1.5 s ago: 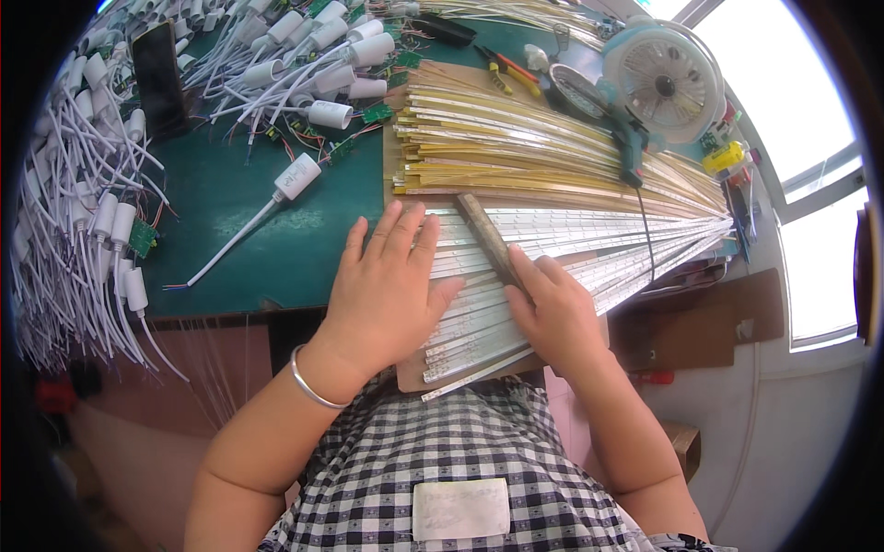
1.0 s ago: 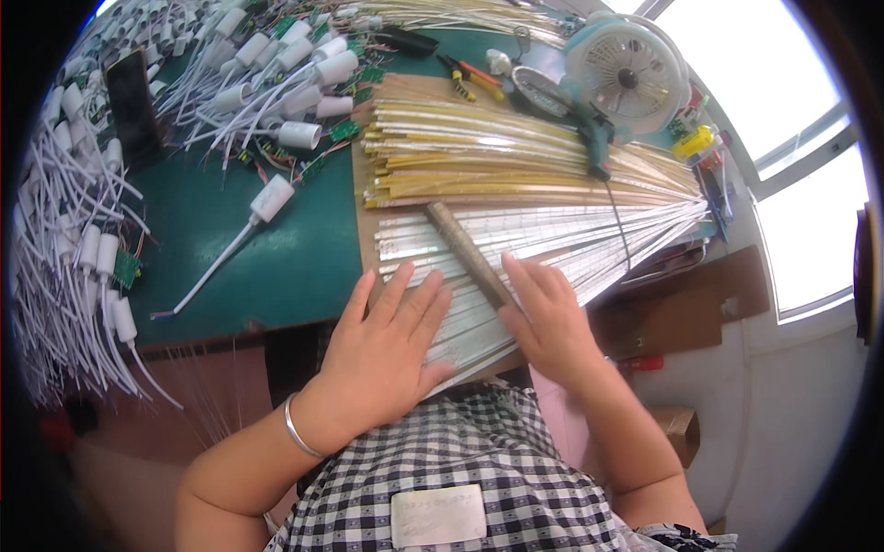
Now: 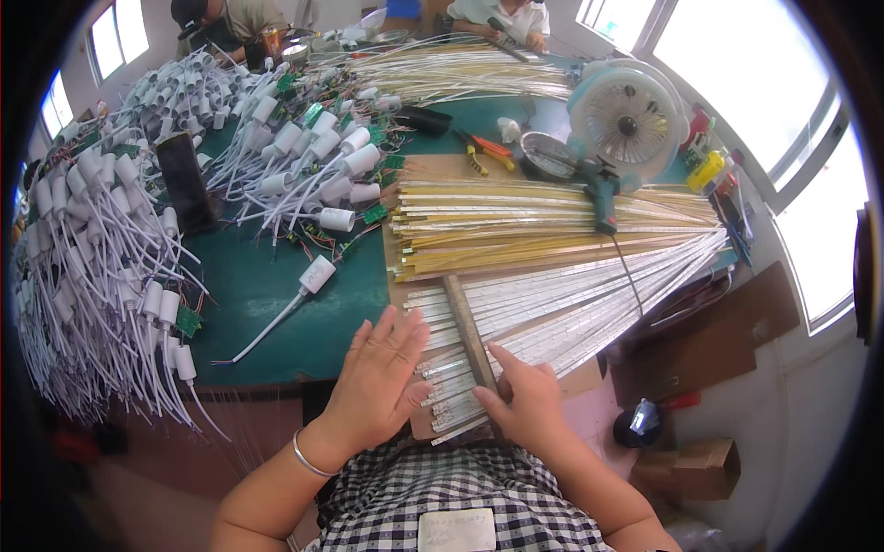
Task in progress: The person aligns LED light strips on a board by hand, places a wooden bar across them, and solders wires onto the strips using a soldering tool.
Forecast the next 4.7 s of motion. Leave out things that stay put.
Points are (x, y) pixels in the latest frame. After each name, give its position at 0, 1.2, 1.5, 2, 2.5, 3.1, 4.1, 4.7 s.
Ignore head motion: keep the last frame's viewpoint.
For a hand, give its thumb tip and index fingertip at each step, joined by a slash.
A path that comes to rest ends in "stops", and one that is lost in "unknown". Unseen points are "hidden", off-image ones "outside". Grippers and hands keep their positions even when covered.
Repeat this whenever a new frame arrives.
left hand: (429, 388)/(424, 330) (451, 458)/(459, 408) (436, 447)/(452, 417) (441, 462)/(428, 387) (442, 460)/(425, 387) (457, 433)/(439, 378) (442, 419)/(435, 371) (443, 411)/(427, 355)

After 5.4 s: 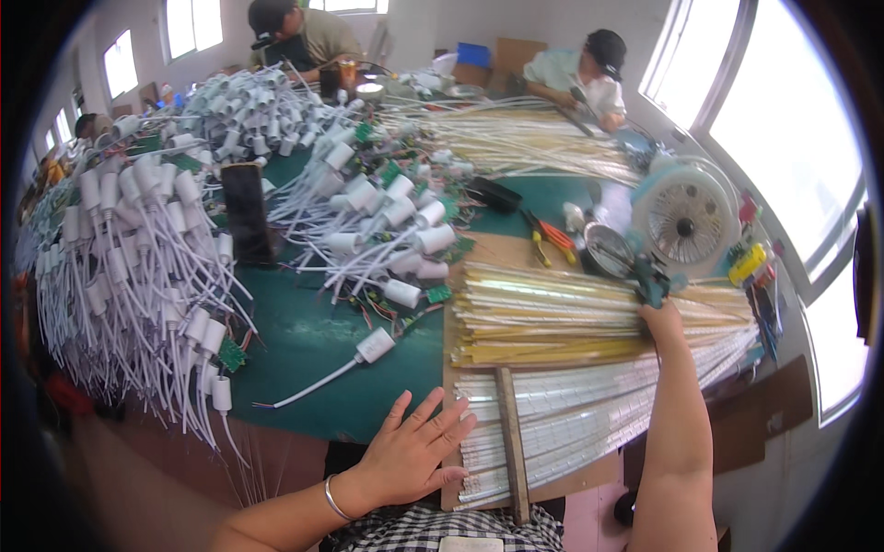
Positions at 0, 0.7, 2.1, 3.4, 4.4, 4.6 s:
green soldering gun: (651, 282) (789, 412) (649, 506) (543, 487) (537, 489) (533, 495)
white LED driver with cable: hidden hidden (361, 397) (416, 502) (408, 508) (410, 512)
left hand: (465, 469)/(466, 415) (376, 216)/(358, 190) (385, 431)/(392, 385) (475, 530)/(471, 517) (476, 540)/(481, 527) (478, 538)/(480, 527)
right hand: (642, 305)/(656, 303) (767, 412)/(777, 416) (615, 516)/(624, 494) (492, 530)/(501, 510) (487, 530)/(492, 510) (486, 530)/(492, 511)

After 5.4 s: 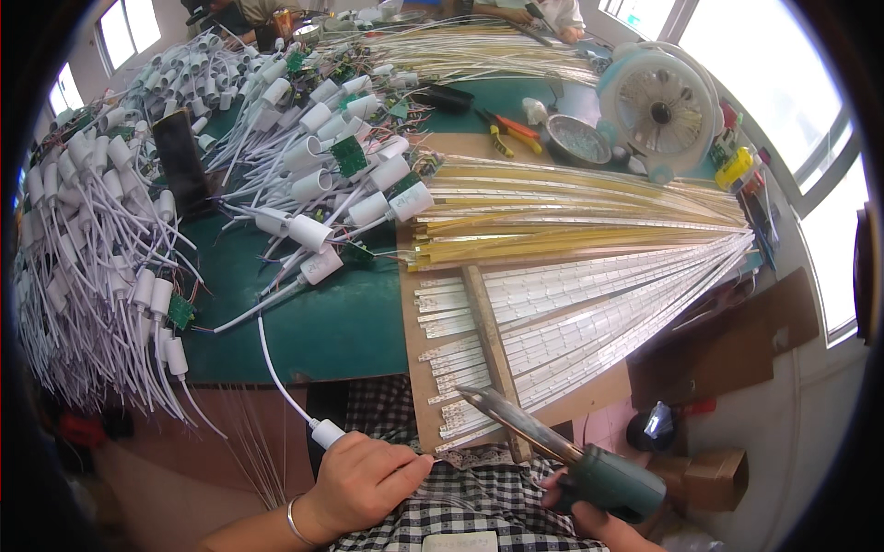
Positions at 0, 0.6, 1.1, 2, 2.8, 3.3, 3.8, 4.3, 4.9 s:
green soldering gun: (610, 483) (598, 512) (590, 515) (590, 519) (586, 519) stops
right hand: (574, 505)/(550, 480) (547, 539)/(550, 500) (543, 533)/(547, 501) (545, 525)/(552, 494) (540, 531)/(547, 497) (544, 535)/(553, 497) stops

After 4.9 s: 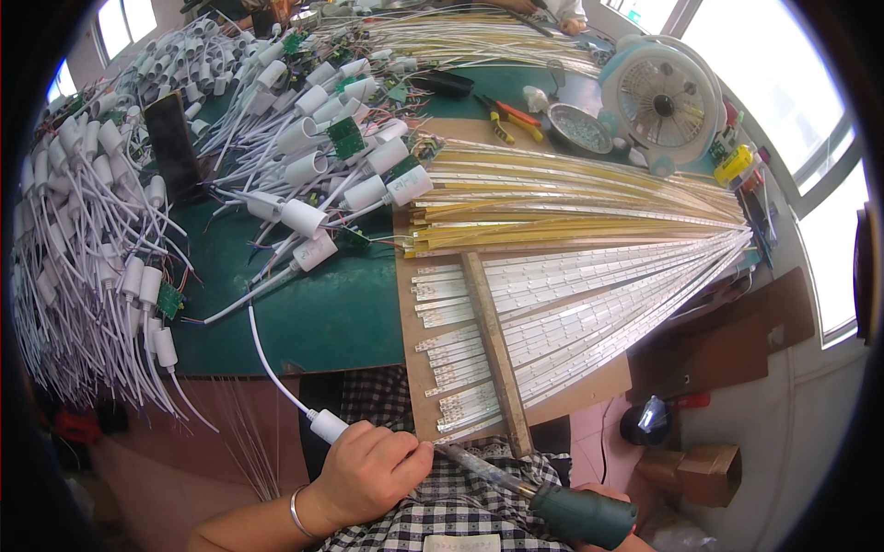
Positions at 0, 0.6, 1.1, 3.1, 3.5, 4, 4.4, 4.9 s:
green soldering gun: (580, 515) (593, 508) (592, 507) (602, 498) (620, 468) (621, 462) (651, 409) (651, 402)
right hand: (547, 525)/(552, 495) (547, 526)/(559, 489) (545, 526)/(559, 491) (555, 519)/(562, 485) (584, 489)/(572, 465) (591, 494)/(574, 459) (637, 431)/(622, 393) (635, 421)/(626, 386)

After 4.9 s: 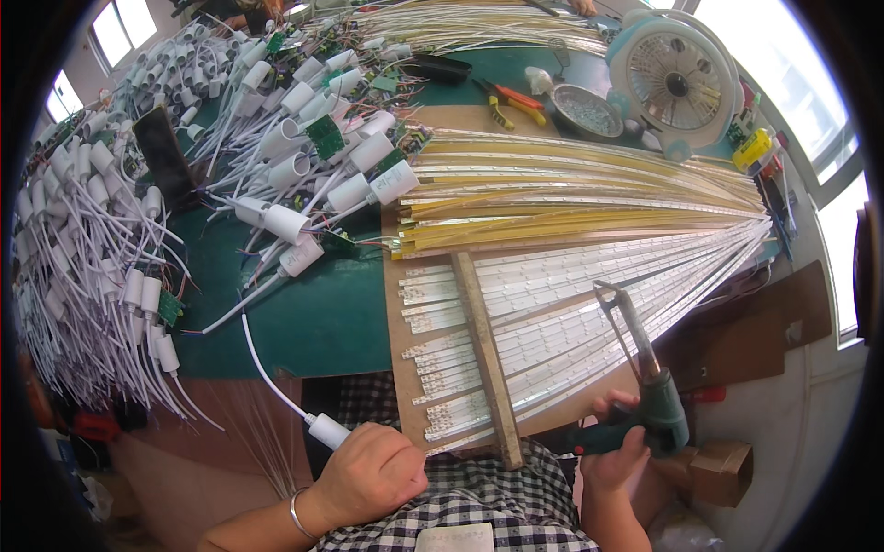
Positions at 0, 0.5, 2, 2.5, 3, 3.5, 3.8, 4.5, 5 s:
green soldering gun: (659, 410) (667, 406) (688, 421) (687, 435) (656, 462) (652, 462) (654, 465) (601, 522) (592, 523)
white LED driver with cable: (330, 432) (337, 438) (374, 449) (374, 449) (374, 449) hidden hidden hidden hidden
white LED driver with cable: (286, 224) (286, 224) (285, 220) (292, 237) (309, 314) (340, 406) (325, 396) (330, 411) (334, 421)
left hand: (410, 464)/(414, 460) (421, 473)/(423, 465) (370, 265)/(379, 242) (365, 303)/(372, 300) (283, 237)/(297, 222) (415, 453)/(438, 445) (404, 432)/(428, 420) (407, 454)/(420, 445) (414, 458)/(423, 449)
right hand: (640, 431)/(633, 391) (648, 425)/(641, 388) (670, 439)/(665, 405) (670, 459)/(664, 417) (638, 491)/(620, 438) (636, 491)/(617, 442) (633, 498)/(613, 448) (551, 529)/(550, 493) (546, 530)/(566, 498)

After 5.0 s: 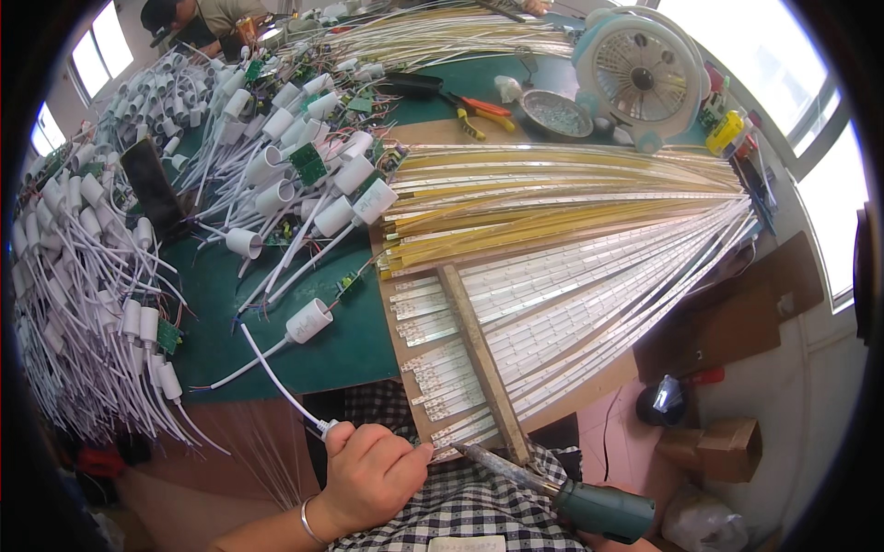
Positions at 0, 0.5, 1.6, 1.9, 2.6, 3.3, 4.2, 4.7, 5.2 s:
green soldering gun: (602, 511) (602, 507) (602, 498) (595, 503) (589, 503) (588, 507) (611, 477) (596, 498) (596, 502)
right hand: (557, 523)/(574, 490) (558, 521)/(571, 487) (555, 516)/(567, 484) (554, 517)/(567, 482) (550, 521)/(562, 484) (552, 517)/(558, 493) (583, 501)/(573, 483) (560, 516)/(569, 484) (556, 517)/(567, 486)

